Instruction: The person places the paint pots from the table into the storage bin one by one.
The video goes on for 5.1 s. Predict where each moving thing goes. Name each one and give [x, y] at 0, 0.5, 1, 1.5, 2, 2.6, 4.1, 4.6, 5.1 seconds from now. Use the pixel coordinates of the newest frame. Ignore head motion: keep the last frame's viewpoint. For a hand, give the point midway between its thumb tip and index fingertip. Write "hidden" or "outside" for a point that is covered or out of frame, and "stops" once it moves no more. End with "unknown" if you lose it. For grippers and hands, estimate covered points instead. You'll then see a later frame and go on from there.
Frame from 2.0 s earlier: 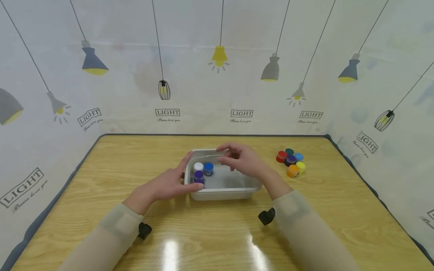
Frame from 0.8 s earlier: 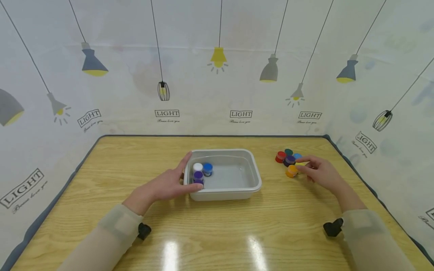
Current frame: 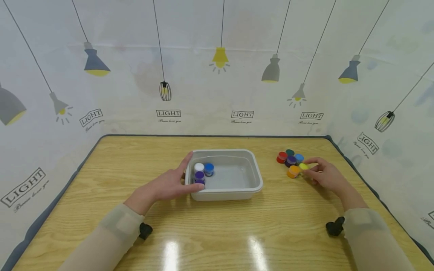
yellow-lidded paint pot: [303, 168] [306, 169] [304, 161] [277, 160] [251, 162] [222, 167] [211, 176] stops
right hand: [299, 165] [302, 165] [299, 159] [275, 159] [251, 161] [222, 167] [212, 174] stops

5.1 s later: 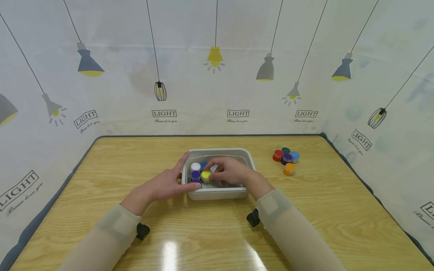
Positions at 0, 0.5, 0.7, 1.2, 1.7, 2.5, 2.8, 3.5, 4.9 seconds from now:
orange paint pot: [289, 169] [289, 169] [289, 169] [289, 169] [289, 169] [289, 169] [289, 169] [287, 170] [234, 167]
right hand: [208, 172] [208, 173] [208, 170] [225, 157] [258, 158] [290, 167] [288, 167] [284, 167] [236, 166]

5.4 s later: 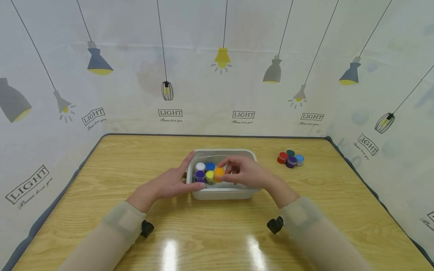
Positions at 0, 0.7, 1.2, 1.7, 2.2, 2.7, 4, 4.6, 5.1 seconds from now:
orange paint pot: [219, 175] [212, 183] stops
right hand: [220, 173] [213, 181] [214, 181] [213, 181] [213, 181] [213, 181] [255, 164] [295, 165] [301, 159]

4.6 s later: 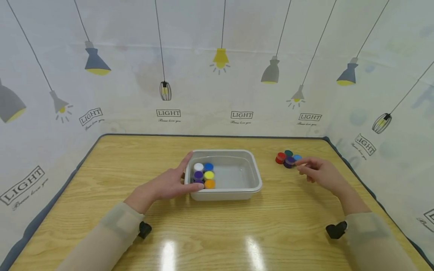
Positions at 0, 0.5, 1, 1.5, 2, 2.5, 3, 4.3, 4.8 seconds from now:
light blue paint pot: [297, 157] [297, 157] [297, 157] [297, 159] [300, 161] [299, 162] [278, 160] [221, 160] [219, 161]
right hand: [293, 165] [299, 159] [296, 156] [293, 157] [296, 159] [296, 160] [276, 159] [221, 159] [219, 161]

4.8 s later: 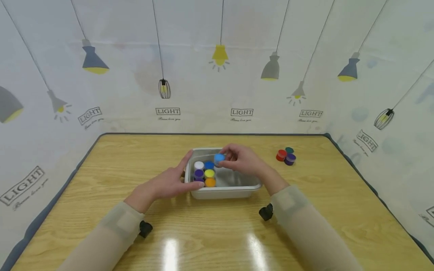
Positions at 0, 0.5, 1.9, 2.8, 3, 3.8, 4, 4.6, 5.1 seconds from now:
right hand: [220, 160] [220, 165] [220, 164] [258, 153] [273, 156] [290, 157] [289, 157] stops

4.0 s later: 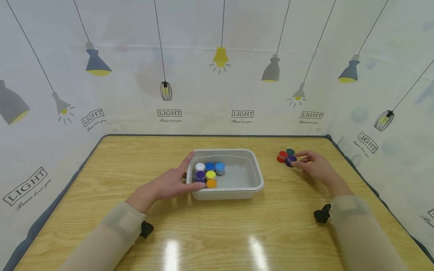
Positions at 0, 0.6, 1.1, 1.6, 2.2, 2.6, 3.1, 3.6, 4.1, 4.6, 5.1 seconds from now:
dark purple paint pot: [291, 161] [291, 161] [290, 161] [273, 158] [239, 160] [225, 162] [222, 166] [223, 173] [222, 177] stops
right hand: [290, 158] [288, 159] [287, 159] [271, 157] [239, 160] [226, 161] [223, 166] [222, 172] stops

